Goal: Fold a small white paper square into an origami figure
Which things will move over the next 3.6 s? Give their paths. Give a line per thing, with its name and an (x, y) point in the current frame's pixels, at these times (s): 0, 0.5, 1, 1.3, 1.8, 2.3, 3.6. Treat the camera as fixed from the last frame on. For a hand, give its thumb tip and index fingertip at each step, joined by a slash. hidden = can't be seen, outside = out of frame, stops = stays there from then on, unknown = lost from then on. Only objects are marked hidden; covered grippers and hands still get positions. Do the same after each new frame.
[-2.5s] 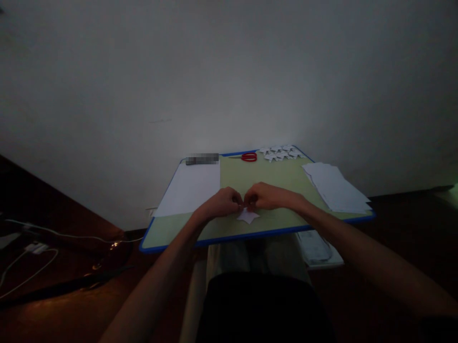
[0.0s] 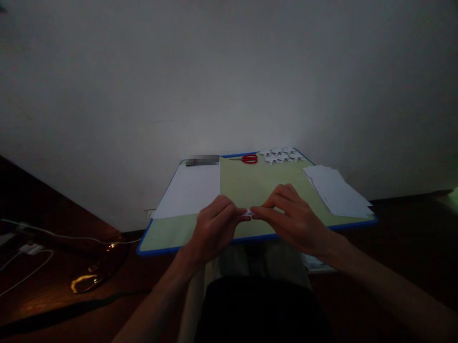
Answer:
small white folded origami paper: (248, 213) (254, 222) (261, 235) (261, 229) (259, 230) (257, 226) (247, 208)
left hand: (247, 215)/(246, 216) (256, 227)/(254, 220) (262, 240)/(268, 241) (263, 244)/(263, 223) (251, 233)/(257, 236) (249, 229)/(257, 232) (236, 214)/(246, 215)
right hand: (259, 212)/(251, 214) (266, 220)/(257, 215) (268, 232)/(266, 222) (273, 229)/(272, 213) (269, 229)/(267, 231) (263, 227)/(259, 222) (254, 210)/(251, 211)

